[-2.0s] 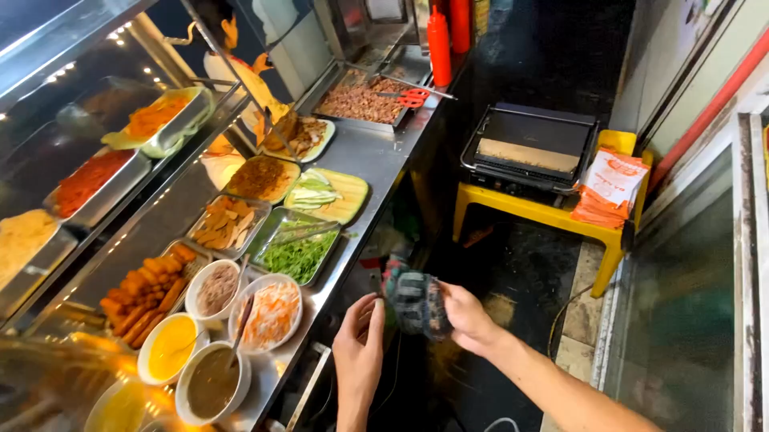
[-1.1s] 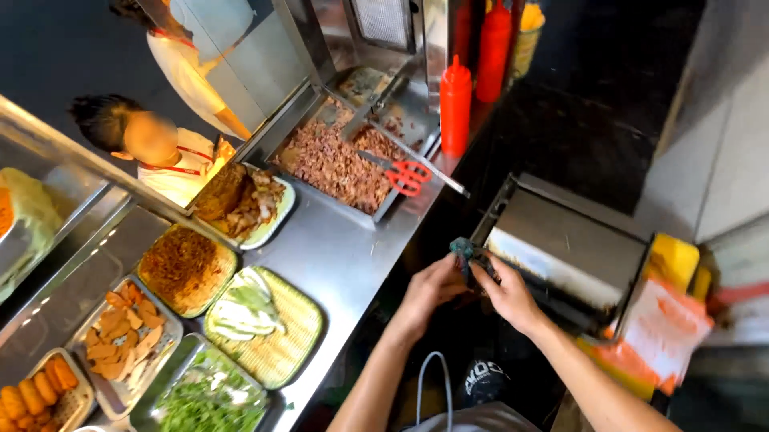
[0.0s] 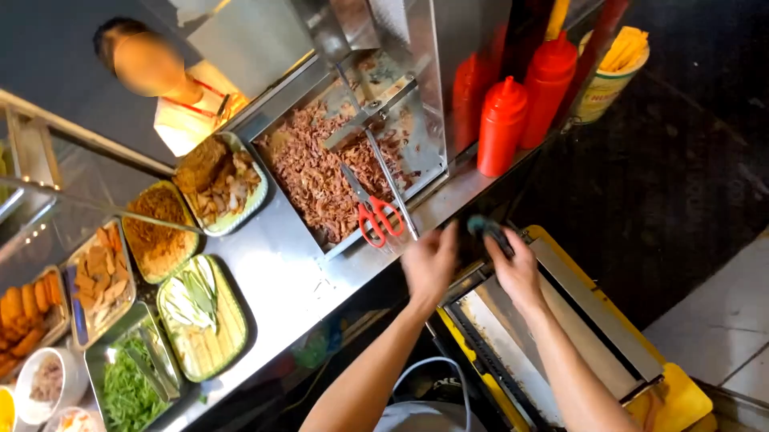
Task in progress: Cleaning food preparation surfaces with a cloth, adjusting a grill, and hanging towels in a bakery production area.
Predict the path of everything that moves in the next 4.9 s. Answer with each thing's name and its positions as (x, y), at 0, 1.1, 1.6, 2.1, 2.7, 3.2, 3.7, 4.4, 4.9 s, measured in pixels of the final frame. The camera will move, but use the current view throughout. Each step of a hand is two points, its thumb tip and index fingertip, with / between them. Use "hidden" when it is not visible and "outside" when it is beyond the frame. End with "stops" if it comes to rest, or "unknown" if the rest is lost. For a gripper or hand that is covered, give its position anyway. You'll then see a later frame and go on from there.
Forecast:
dark patterned cloth: (487, 232) (487, 136) (435, 175) (370, 190) (373, 173) (347, 185) (331, 157) (324, 169) (351, 184)
metal rod: (390, 180) (435, 124) (472, 95) (500, 100) stops
left hand: (453, 226)/(454, 246) (476, 189)/(486, 196) (514, 171)/(509, 176) (312, 260)/(321, 262) (255, 298)/(267, 303) (281, 291)/(300, 293) (317, 280)/(332, 276) (308, 274)/(320, 271) (275, 228)/(290, 225)
right hand: (489, 241)/(494, 230) (482, 163)/(483, 143) (436, 192)/(442, 172) (369, 208)/(374, 184) (369, 187)/(380, 166) (345, 198)/(333, 180) (323, 174)/(312, 152) (334, 184)/(310, 176) (355, 196)/(343, 172)

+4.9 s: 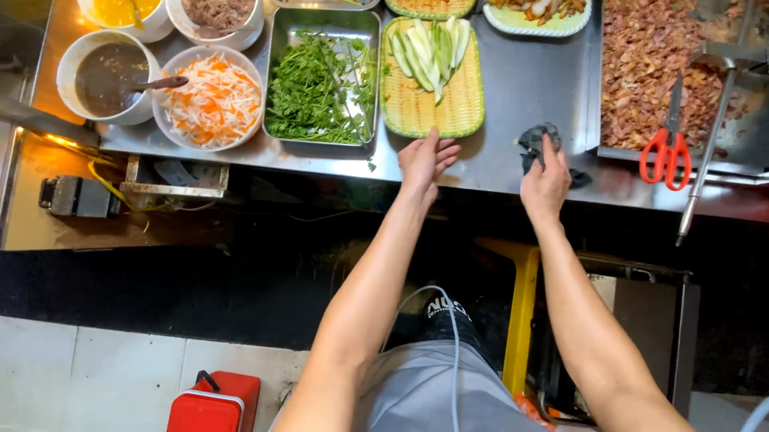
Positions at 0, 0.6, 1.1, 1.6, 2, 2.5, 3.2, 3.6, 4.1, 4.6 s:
dark patterned cloth: (543, 149) (397, 138) (371, 153) (385, 152) (365, 146) (320, 163) (243, 122) (212, 206) outside outside
left hand: (433, 130)/(443, 135) (453, 130)/(459, 127) (351, 165)/(373, 158) (352, 169)/(368, 165) (341, 159)/(360, 156) (310, 169)/(325, 171) (264, 155)/(285, 146) (228, 185)/(248, 177) (483, 308)/(493, 330) outside
right hand: (535, 162)/(546, 133) (407, 162)/(402, 126) (383, 171)/(360, 148) (385, 162)/(375, 132) (370, 153)/(355, 131) (333, 166)/(322, 140) (243, 144)/(246, 109) (239, 218)/(211, 191) outside/(594, 418) outside

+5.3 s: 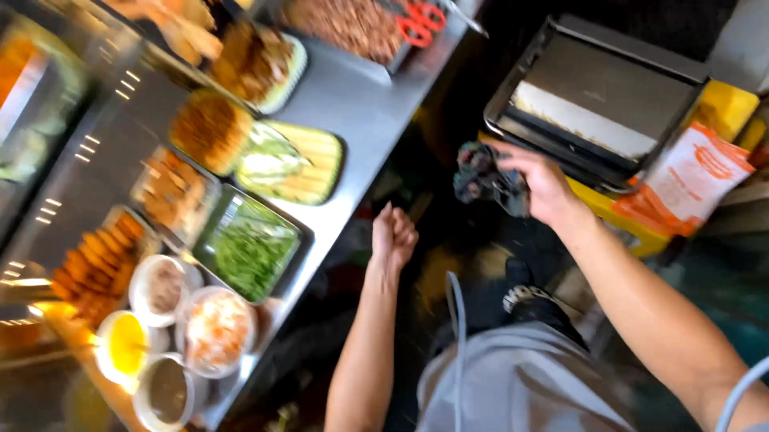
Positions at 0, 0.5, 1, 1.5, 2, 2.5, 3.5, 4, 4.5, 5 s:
dark patterned cloth: (488, 179) (522, 112) (508, 106) (494, 111) (513, 63) (528, 94) (602, 87) outside (637, 36) (639, 43)
left hand: (391, 202)/(393, 222) (444, 102)/(466, 103) (488, 123)/(487, 128) (433, 130)/(429, 131) (556, 8)/outside (475, 68)/(469, 65) (512, 76)/(513, 71) outside (557, 85)/(554, 62) (622, 64)/(594, 34)
right hand: (500, 162)/(470, 154) (537, 98)/(526, 79) (538, 64)/(520, 57) (547, 75)/(555, 82) (534, 73)/(534, 43) (579, 64)/(580, 59) (698, 75)/(679, 77) outside (673, 117)/(673, 97) (630, 51)/(632, 27)

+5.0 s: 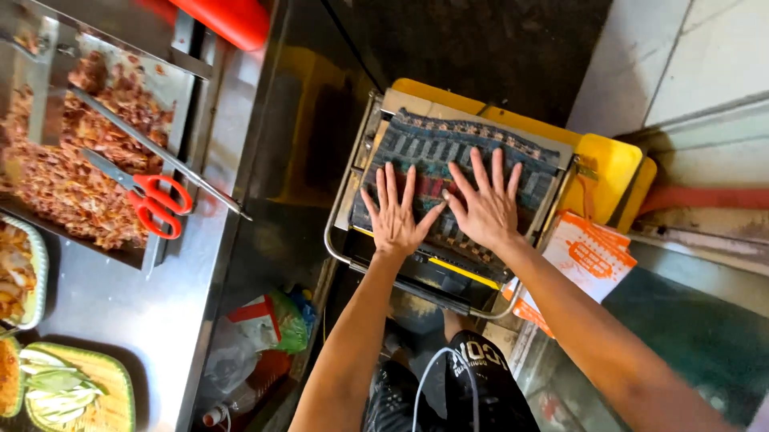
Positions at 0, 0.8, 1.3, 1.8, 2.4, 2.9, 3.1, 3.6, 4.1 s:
dark patterned cloth: (457, 184) (439, 192) (453, 172) (466, 174) (494, 192) (468, 183) (467, 182) (486, 164) (450, 138)
left hand: (439, 206)/(410, 166) (426, 172)/(416, 134) (419, 197)/(421, 160) (395, 242)/(391, 206) (399, 260)/(396, 231) (450, 207)/(448, 175) (456, 206)/(455, 174) (452, 196)/(439, 164) (323, 301)/(323, 279)
right hand: (446, 194)/(451, 162) (437, 182)/(442, 149) (440, 203)/(446, 170) (466, 207)/(482, 181) (456, 213)/(469, 184) (494, 169)/(511, 142) (486, 165)/(501, 137) (475, 169)/(488, 140) (427, 190)/(415, 161)

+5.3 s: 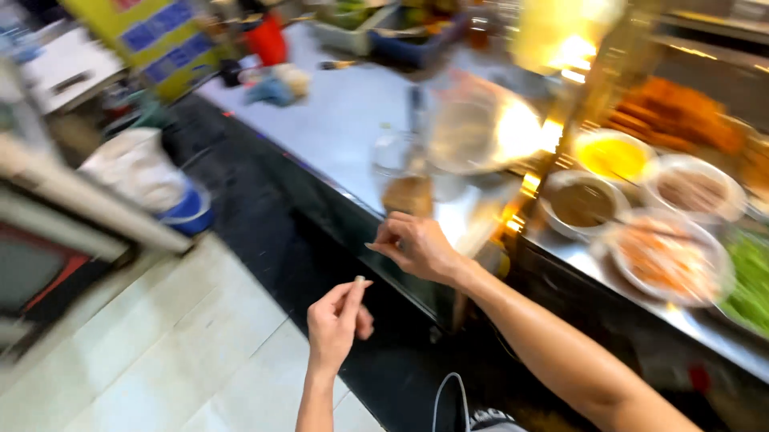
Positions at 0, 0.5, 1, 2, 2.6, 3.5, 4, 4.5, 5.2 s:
thin off-white cloth: (292, 82) (292, 82) (295, 68) (152, 4) outside (2, 42) outside outside outside
left hand: (364, 287)/(373, 284) (215, 282)/(188, 274) (164, 183)/(177, 204) (157, 11)/(168, 6) outside (51, 90)/(48, 78) outside outside outside
right hand: (375, 251)/(387, 245) (232, 192)/(241, 194) (302, 82)/(309, 74) outside (88, 50)/(99, 19) (6, 39)/outside outside outside outside

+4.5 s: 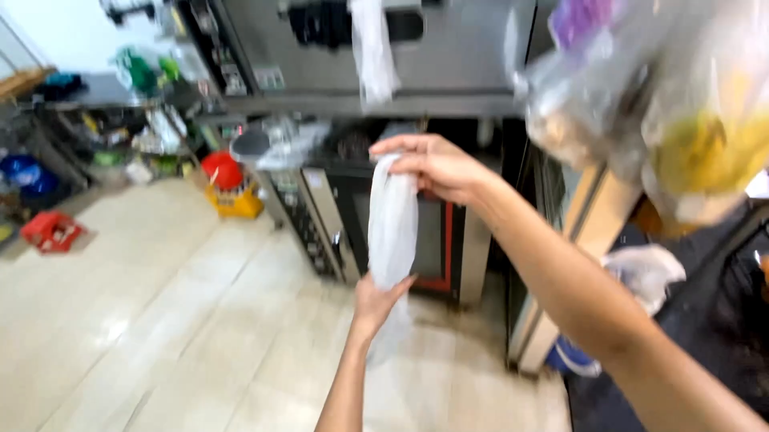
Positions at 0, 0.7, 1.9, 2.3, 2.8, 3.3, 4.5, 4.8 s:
thin off-white cloth: (392, 234) (359, 66) (380, 26) (394, 50) (419, 42) hidden hidden hidden
left hand: (412, 280)/(390, 256) (372, 92)/(379, 93) outside (394, 18)/(404, 25) (407, 58)/(407, 56) (523, 225)/(526, 243) outside outside
right hand: (393, 169)/(376, 151) outside (402, 24)/(418, 11) (415, 66)/(416, 60) (466, 94)/(476, 90) (568, 253)/(576, 263) outside unknown

